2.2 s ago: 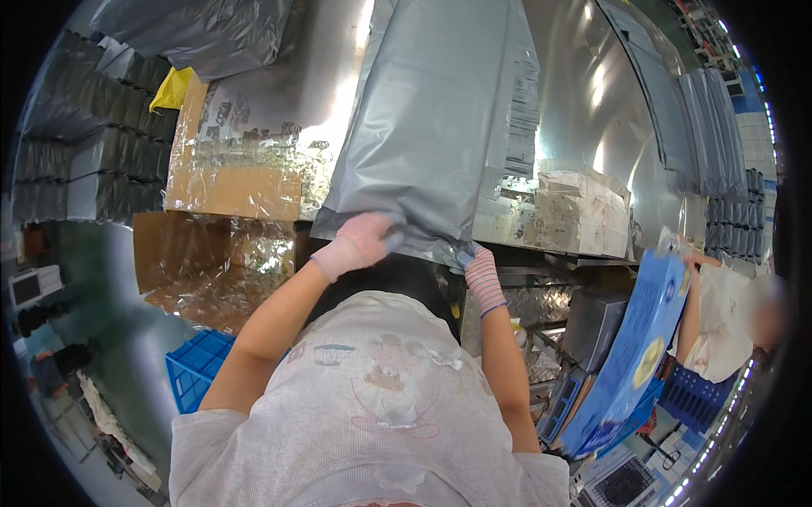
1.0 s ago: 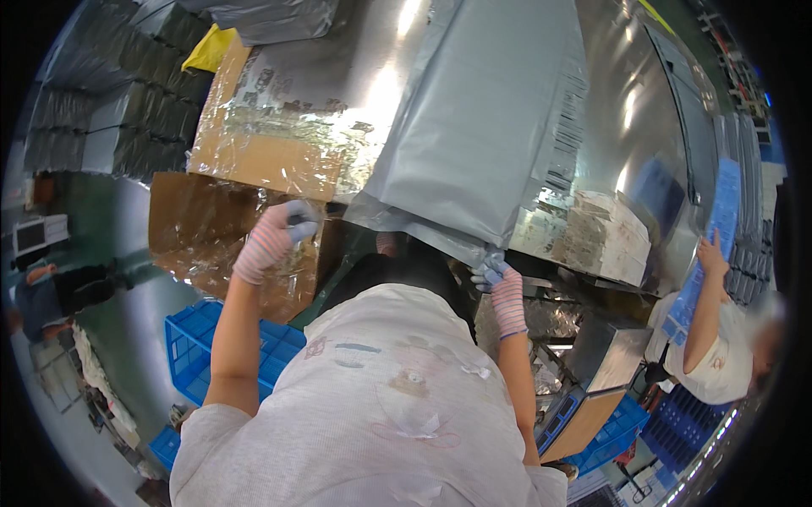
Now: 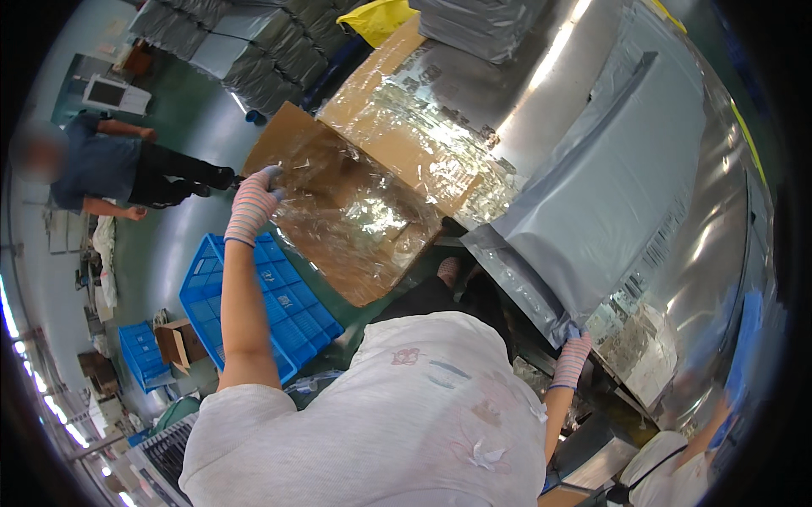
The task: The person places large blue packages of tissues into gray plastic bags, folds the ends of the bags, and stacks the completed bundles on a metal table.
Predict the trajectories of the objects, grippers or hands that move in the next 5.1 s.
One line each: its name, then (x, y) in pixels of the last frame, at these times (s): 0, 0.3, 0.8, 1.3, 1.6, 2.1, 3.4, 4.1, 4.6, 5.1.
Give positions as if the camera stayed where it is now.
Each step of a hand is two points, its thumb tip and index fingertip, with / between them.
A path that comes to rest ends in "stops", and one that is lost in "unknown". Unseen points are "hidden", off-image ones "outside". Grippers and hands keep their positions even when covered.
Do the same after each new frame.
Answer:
gray plastic bagged bundle: (609, 196) (611, 175) (625, 162) (635, 155) (631, 148) (644, 166) (620, 186) (611, 177) (639, 141) (666, 88)
left hand: (280, 191)/(278, 171) (295, 180)/(300, 166) (318, 175)/(325, 163) (352, 170)/(355, 159) (466, 167)/(465, 148) (579, 264)/(595, 230) (491, 213)/(492, 226) (547, 168)/(538, 172) (602, 158)/(597, 151) (603, 51)/(606, 30)
right hand: (571, 335)/(571, 321) (573, 326)/(573, 321) (576, 327)/(572, 316) (557, 289)/(556, 277) (553, 277)/(552, 266) (555, 306)/(558, 297) (600, 300)/(597, 301) (607, 270)/(600, 266) (640, 256)/(621, 243) (693, 224)/(690, 206)

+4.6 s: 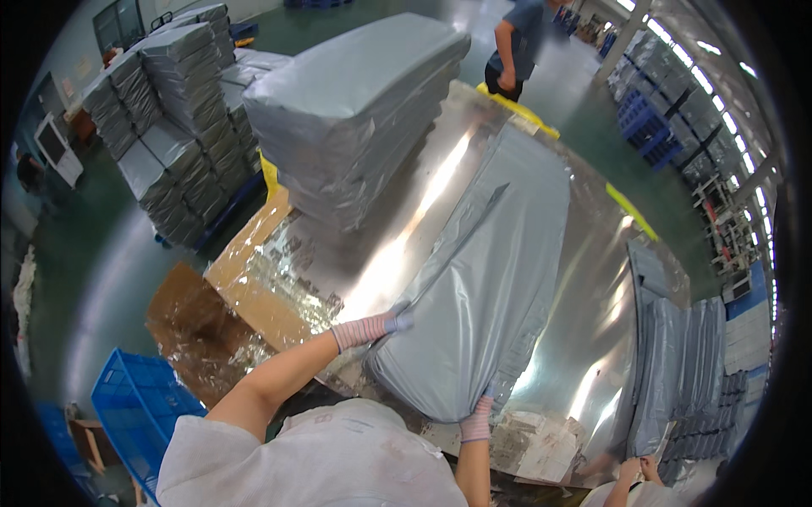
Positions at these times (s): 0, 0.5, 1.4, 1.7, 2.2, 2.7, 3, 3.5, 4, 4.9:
gray plastic bagged bundle: (482, 279) (495, 233) (390, 16) (390, 16) (390, 16) (390, 16) (390, 16) hidden hidden hidden
gray plastic bag: hidden hidden (495, 240) (495, 240) (495, 240) (491, 260) (502, 267) (531, 237) (543, 259) (520, 228)
left hand: (418, 320)/(426, 307) (372, 265)/(403, 223) (279, 135)/(256, 117) (333, 213)/(318, 209) (372, 185)/(367, 187) (402, 316)/(398, 288) (429, 345)/(433, 314) (495, 282)/(497, 268) (487, 310)/(496, 287) (483, 340)/(483, 313)
right hand: (488, 379)/(471, 371) (510, 356)/(515, 337) (351, 137)/(382, 110) (404, 239)/(423, 218) (401, 332)/(404, 328) (470, 380)/(475, 381) (451, 371)/(458, 371) (526, 382)/(528, 376) outside outside

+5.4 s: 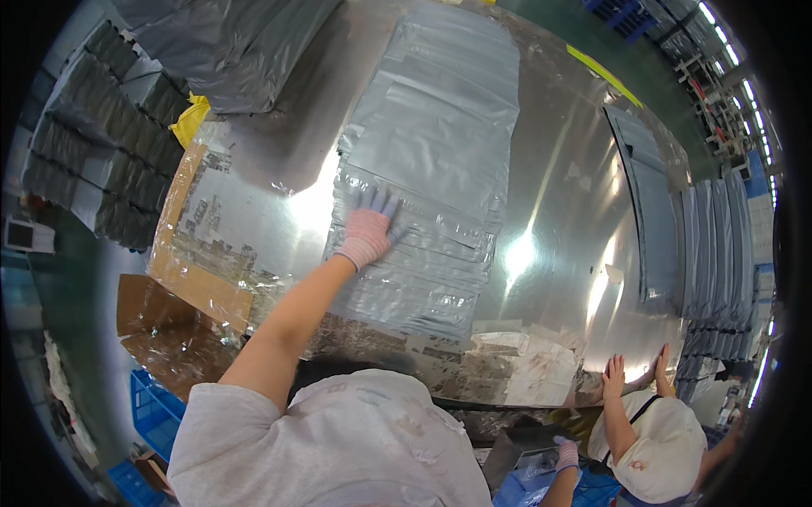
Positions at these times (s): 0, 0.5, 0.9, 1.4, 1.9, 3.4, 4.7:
blue tissue package: (530, 484) (511, 470) (509, 289) (487, 291) (404, 318) (385, 286) hidden
gray plastic bag: (438, 108) (438, 108) (438, 108) (438, 108) (438, 108) (451, 114) (373, 250)
left hand: (406, 225)/(397, 189) (419, 269)/(414, 237) (368, 344)/(362, 314) (419, 347)/(411, 300) (381, 303)/(366, 258) (369, 167)/(368, 159) (286, 361)/(289, 356)
right hand: (555, 439)/(553, 443) (545, 368)/(540, 358) (577, 225)/(587, 217) (529, 298)/(553, 306) (436, 339)/(457, 351) (486, 213)/(488, 206) (372, 392)/(374, 393)

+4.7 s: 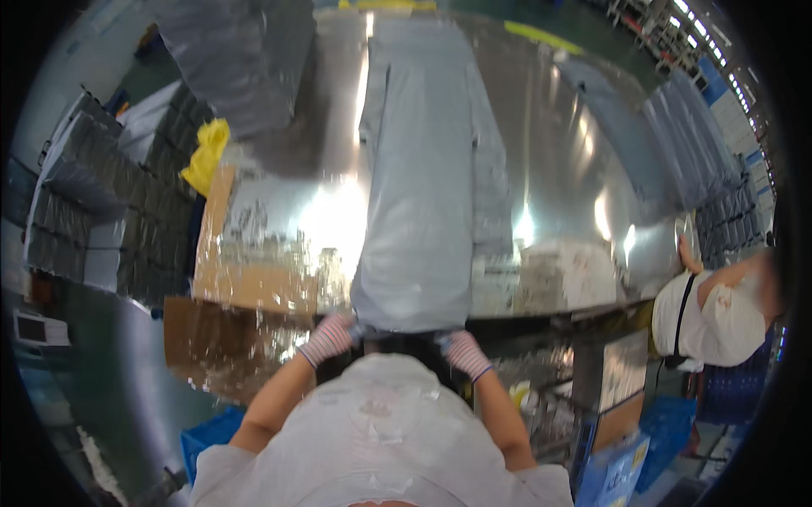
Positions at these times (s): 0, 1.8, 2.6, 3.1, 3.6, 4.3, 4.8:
gray plastic bag: (419, 190) (423, 226) (420, 213) (424, 198) (422, 181) (394, 180) (381, 191)
left hand: (361, 333)/(361, 329) (264, 352)/(258, 348) (403, 303)/(396, 258) (337, 315)/(349, 325) (358, 260)/(361, 258) (320, 256)/(317, 255) (300, 246)/(318, 244)
right hand: (448, 342)/(449, 345) (464, 350)/(466, 334) (483, 315)/(478, 319) (481, 282)/(473, 283) (483, 261)/(478, 271) (421, 270)/(422, 270) (404, 253)/(402, 254)

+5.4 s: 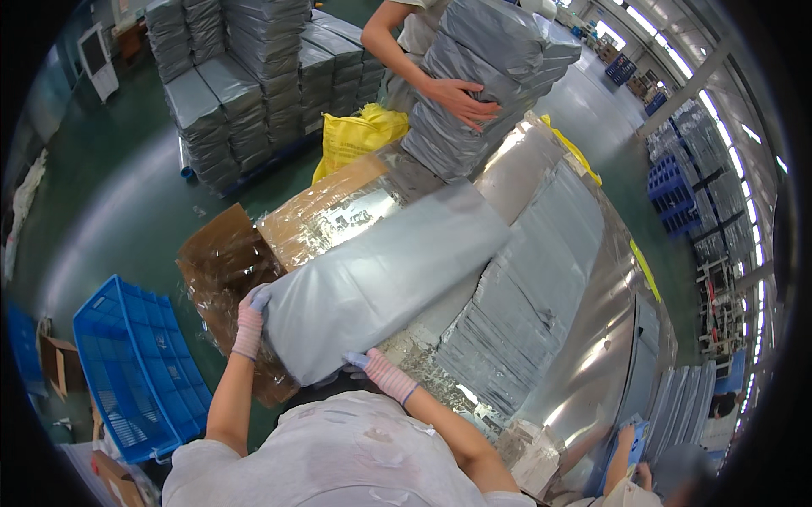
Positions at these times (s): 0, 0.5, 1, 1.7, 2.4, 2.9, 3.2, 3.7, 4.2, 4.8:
gray plastic bag: (381, 279) (364, 237) (362, 226) (374, 214) (368, 216) (370, 216) (381, 207) (416, 184) (418, 175) (415, 182)
left hand: (267, 293)/(270, 285) (256, 280)/(258, 273) (249, 260)/(253, 256) (252, 251)/(259, 248) (248, 253)/(257, 249) (250, 252)/(256, 248) (266, 234)/(275, 232) (331, 192)/(332, 194) (322, 188)/(313, 191) (406, 315)/(410, 322)
right hand: (344, 359)/(348, 359) (341, 312)/(353, 316) (333, 297)/(350, 316) (336, 288)/(348, 293) (334, 287)/(352, 292) (335, 284)/(358, 291) (351, 266)/(368, 267) (414, 223)/(430, 228) (465, 342)/(464, 339) outside

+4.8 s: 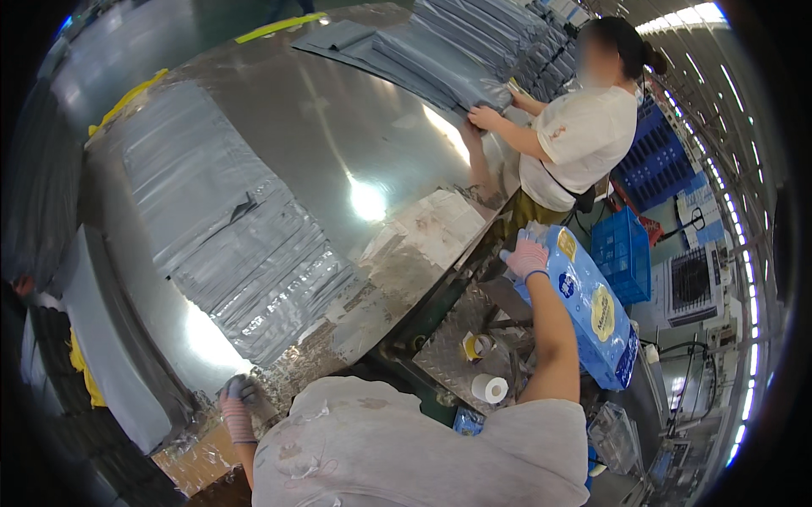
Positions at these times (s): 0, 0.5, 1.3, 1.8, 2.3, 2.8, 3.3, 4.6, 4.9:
blue tissue package: (584, 304) (569, 293) (319, 257) (227, 217) (212, 292) (230, 309) (261, 334) (234, 284) (234, 284)
left hand: (230, 382)/(238, 376) (305, 340)/(303, 338) (299, 328)/(299, 332) (300, 332)/(298, 333) (319, 317)/(313, 299) (297, 398)/(280, 390) (290, 437)/(297, 431) (149, 233)/(133, 222) (165, 262)/(165, 264)
right hand: (504, 252)/(521, 231) (522, 256)/(524, 254) (303, 179)/(293, 184) (301, 165)/(301, 157) (316, 255)/(315, 220) (319, 331)/(333, 313) (309, 304)/(308, 297) (223, 177)/(226, 171) (237, 193)/(235, 189)

